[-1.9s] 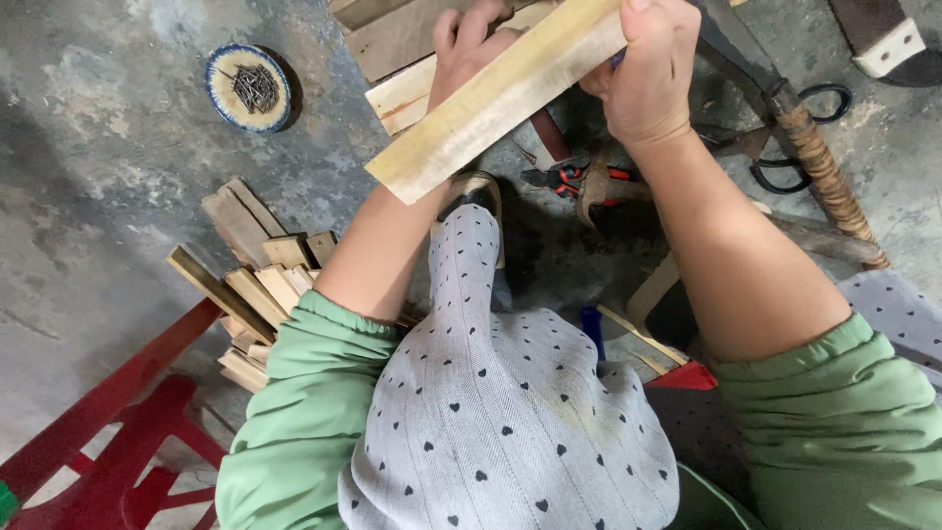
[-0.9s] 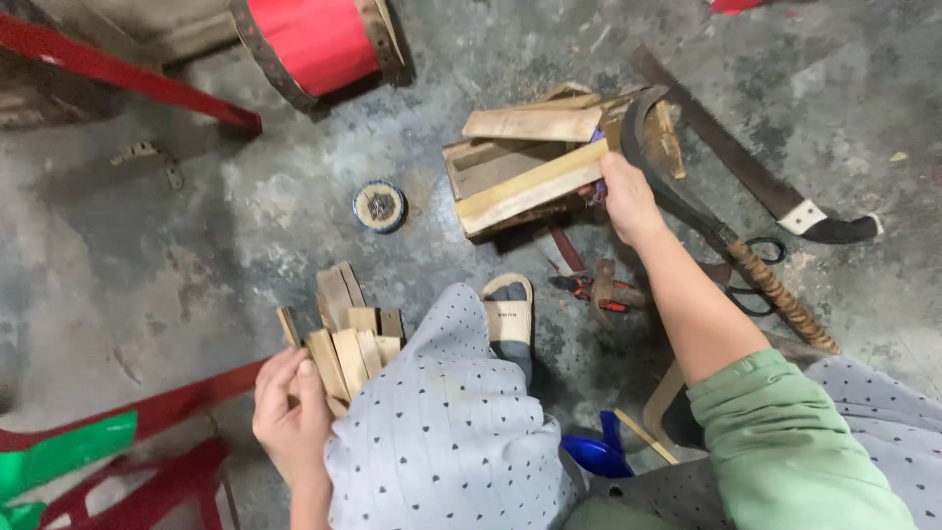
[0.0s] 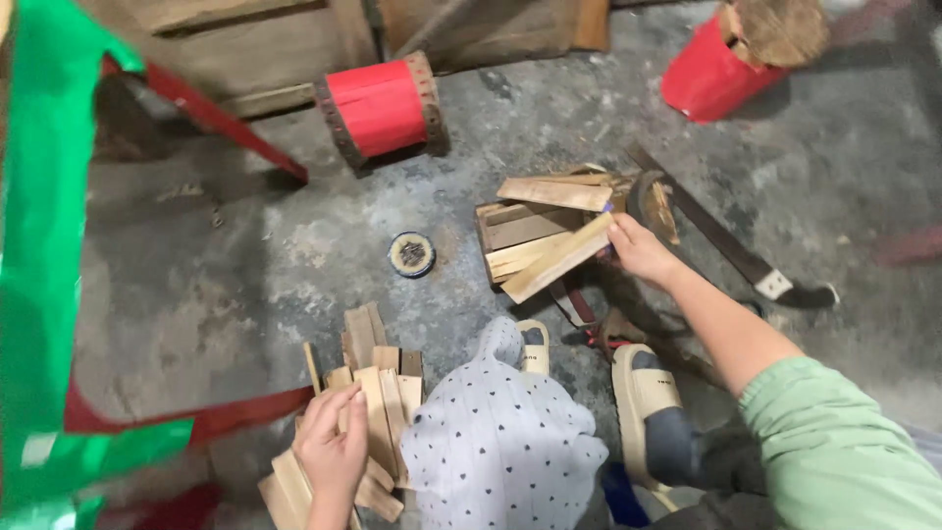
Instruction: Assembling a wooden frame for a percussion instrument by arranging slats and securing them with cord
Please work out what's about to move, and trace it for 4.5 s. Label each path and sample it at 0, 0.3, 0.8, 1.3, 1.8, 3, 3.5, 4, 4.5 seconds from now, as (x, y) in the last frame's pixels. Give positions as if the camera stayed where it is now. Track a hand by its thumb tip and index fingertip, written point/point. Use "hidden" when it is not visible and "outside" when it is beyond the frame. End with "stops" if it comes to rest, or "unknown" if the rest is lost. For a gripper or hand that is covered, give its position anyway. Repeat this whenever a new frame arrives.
wooden slat frame on cord-tied hoop: (553, 233) (558, 234) (561, 236) (573, 217) (559, 208) (535, 236) (531, 241) stops
left hand: (356, 398)/(358, 387) (273, 506)/(277, 498) (470, 493)/(456, 473) (625, 318)/(605, 290) (587, 265)/(569, 231) (577, 276)/(569, 264) (574, 261)/(566, 252) (568, 262)/(560, 255) (555, 261)/(548, 256)
right hand: (609, 225)/(600, 226) (609, 228)/(600, 231) (607, 225)/(598, 234) (598, 230)/(592, 233) (596, 248)/(588, 222) (597, 272)/(594, 264) (600, 270)/(595, 259) (602, 270)/(599, 261) (609, 264)/(604, 257)

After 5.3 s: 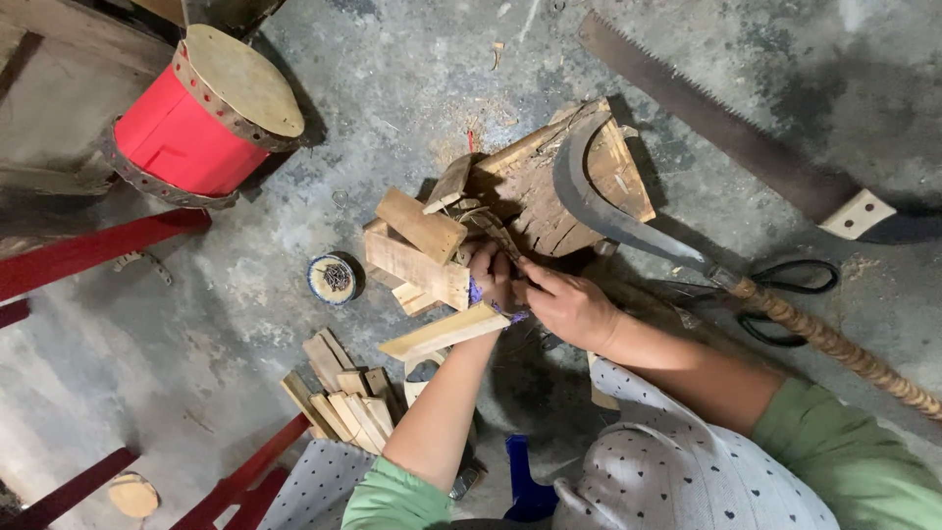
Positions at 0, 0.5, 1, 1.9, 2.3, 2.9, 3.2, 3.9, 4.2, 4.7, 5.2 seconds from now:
left hand: (499, 250)/(498, 244) (500, 253)/(499, 247) (513, 254)/(503, 229) (503, 249)/(498, 241) (510, 239)/(504, 241) (502, 236)/(496, 235) (483, 246)/(491, 244) (508, 247)/(506, 239) (517, 253)/(509, 242) (490, 246)/(496, 247) (521, 249)/(515, 237)
right hand: (519, 298)/(520, 289) (522, 301)/(522, 287) (526, 294)/(516, 284) (516, 287)/(511, 278) (516, 285)/(515, 278) (510, 282)/(520, 281) (511, 279)/(518, 276) (513, 281)/(521, 279) (516, 282)/(527, 281) (533, 288)/(529, 281) (542, 288)/(522, 262)

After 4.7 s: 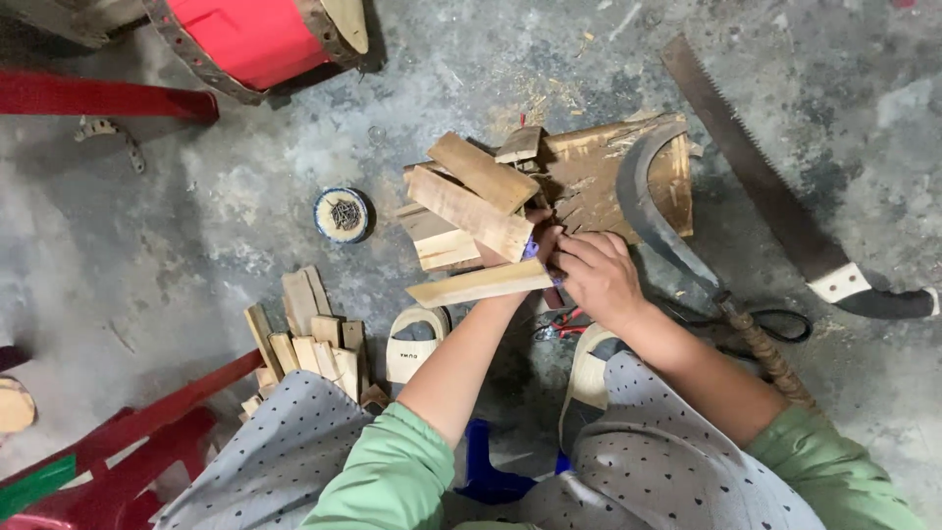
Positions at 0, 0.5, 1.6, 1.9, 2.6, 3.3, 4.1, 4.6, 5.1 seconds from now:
claw hammer with wooden handle: hidden hidden (656, 297) (633, 275) (604, 259) (601, 252) (623, 261) (602, 259) (614, 242)
left hand: (538, 216)/(541, 220) (551, 232)/(547, 220) (556, 227)/(538, 212) (560, 240)/(549, 226) (562, 238)/(547, 220) (561, 239)/(541, 216) (560, 237)/(547, 230) (559, 248)/(543, 216) (554, 249)/(549, 204)
right hand: (562, 269)/(559, 262) (565, 274)/(556, 243) (652, 336)/(662, 303) (620, 299)/(633, 270) (607, 287)/(619, 254) (609, 286)/(623, 251) (626, 292)/(637, 263) (613, 292)/(625, 256) (619, 277)/(636, 245)

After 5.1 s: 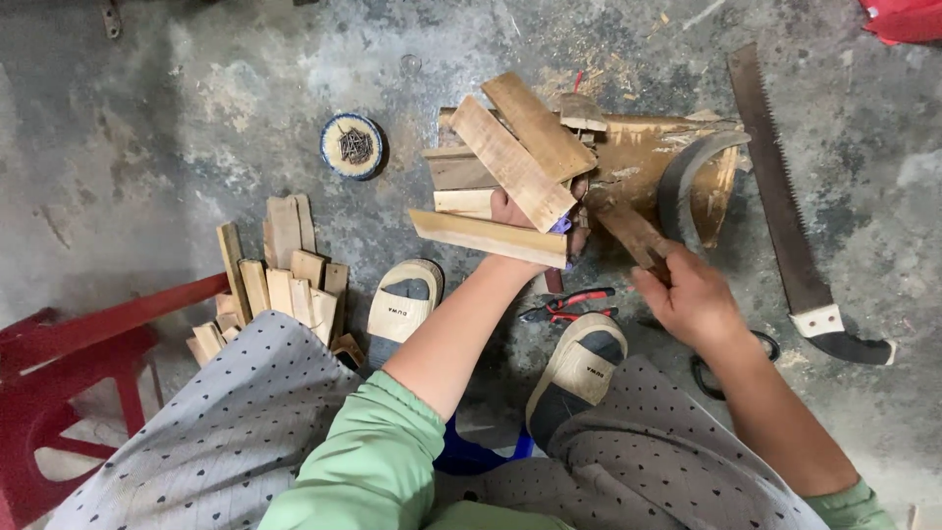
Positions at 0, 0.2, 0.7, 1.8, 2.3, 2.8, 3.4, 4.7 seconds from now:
wooden slat frame on cord-tied hoop: (512, 174) (515, 177) (511, 175) (513, 175) (507, 174) (518, 172) (516, 184) (554, 199)
claw hammer with wooden handle: (639, 238) (632, 247) (620, 251) (632, 245) (640, 309) (645, 319) hidden (691, 344)
left hand: (581, 232)/(586, 185) (574, 228)/(588, 187) (581, 235)/(575, 192) (582, 230)/(562, 180) (562, 247)/(558, 205) (577, 252)/(586, 231) (574, 265)/(582, 242) (427, 199)/(495, 248)
right hand: (638, 274)/(657, 246) (634, 276)/(655, 246) (621, 283)/(643, 247) (622, 282)/(645, 260) (636, 331)/(652, 303) (640, 329)/(657, 319) (621, 275)/(611, 245) (728, 162)/(713, 134)

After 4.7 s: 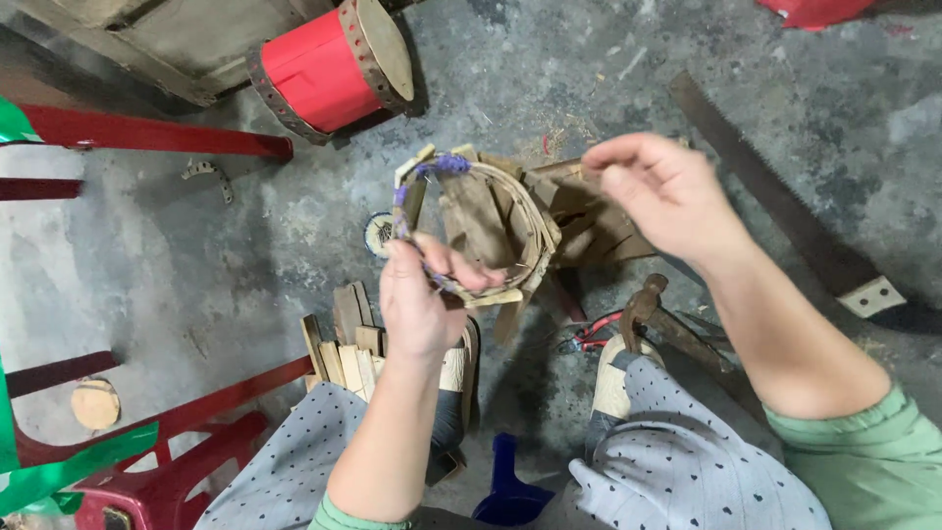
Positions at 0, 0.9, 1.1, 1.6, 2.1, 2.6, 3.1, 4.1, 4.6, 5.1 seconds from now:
wooden slat frame on cord-tied hoop: (477, 228) (504, 241) (504, 239) (517, 236) (530, 229) (470, 235) (492, 208) (454, 186) (455, 177) (551, 208)
left hand: (388, 246)/(443, 270) (387, 239)/(430, 266) (386, 238)/(429, 264) (400, 236)/(449, 260) (424, 229)/(475, 260) (483, 242)/(506, 273) (538, 262)/(538, 271) (444, 264)/(443, 262) (323, 245)/(325, 247) (311, 420)/(318, 422)
right hand: (609, 173)/(592, 157) (588, 236)/(573, 177) (588, 243)/(583, 170) (547, 319)/(565, 248) (554, 312)/(588, 246) (614, 246)/(607, 220) (514, 205)/(502, 214) (515, 208)/(501, 202) (549, 215)/(533, 214) (616, 271)/(607, 265)

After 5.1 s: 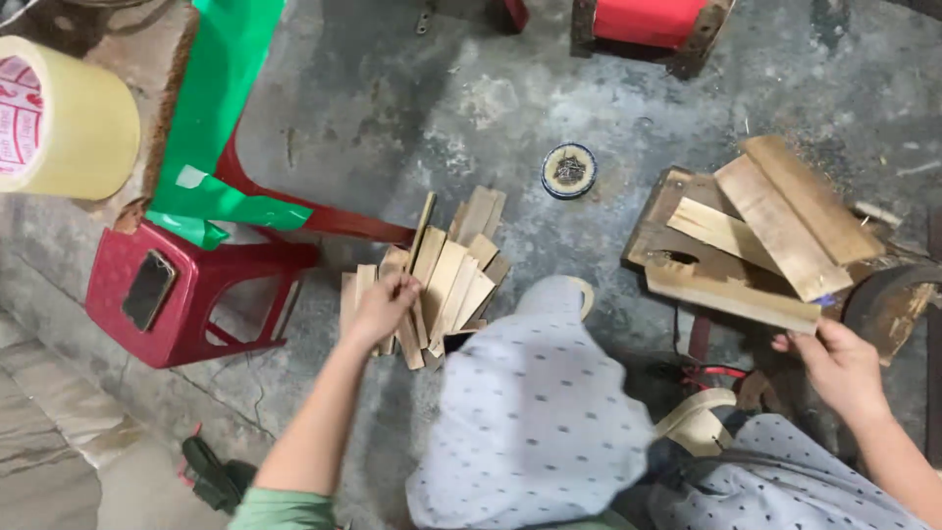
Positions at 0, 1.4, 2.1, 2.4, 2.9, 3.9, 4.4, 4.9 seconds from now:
wooden slat frame on cord-tied hoop: (765, 236) (764, 243) (763, 250) (761, 254) (759, 251) (762, 245) (765, 248) (757, 254)
pale wooden slat: hidden (436, 257) (533, 236) (521, 251) (462, 234) hidden hidden hidden
tan wooden slat: hidden hidden hidden hidden hidden (475, 246) (460, 226) (516, 213)
left hand: (419, 286)/(420, 291) (431, 264)/(432, 254) (533, 202)/(544, 177) (539, 220)/(551, 201) (485, 222)/(478, 211) (493, 255)/(469, 231) (473, 240)/(455, 212) (519, 216)/(522, 171)
right hand: (794, 327)/(784, 316) (788, 339)/(787, 323) (782, 340)/(780, 322) (778, 343)/(778, 328) (780, 347)/(782, 325) (799, 349)/(804, 320) (822, 282)/(836, 278) (802, 252)/(806, 268)

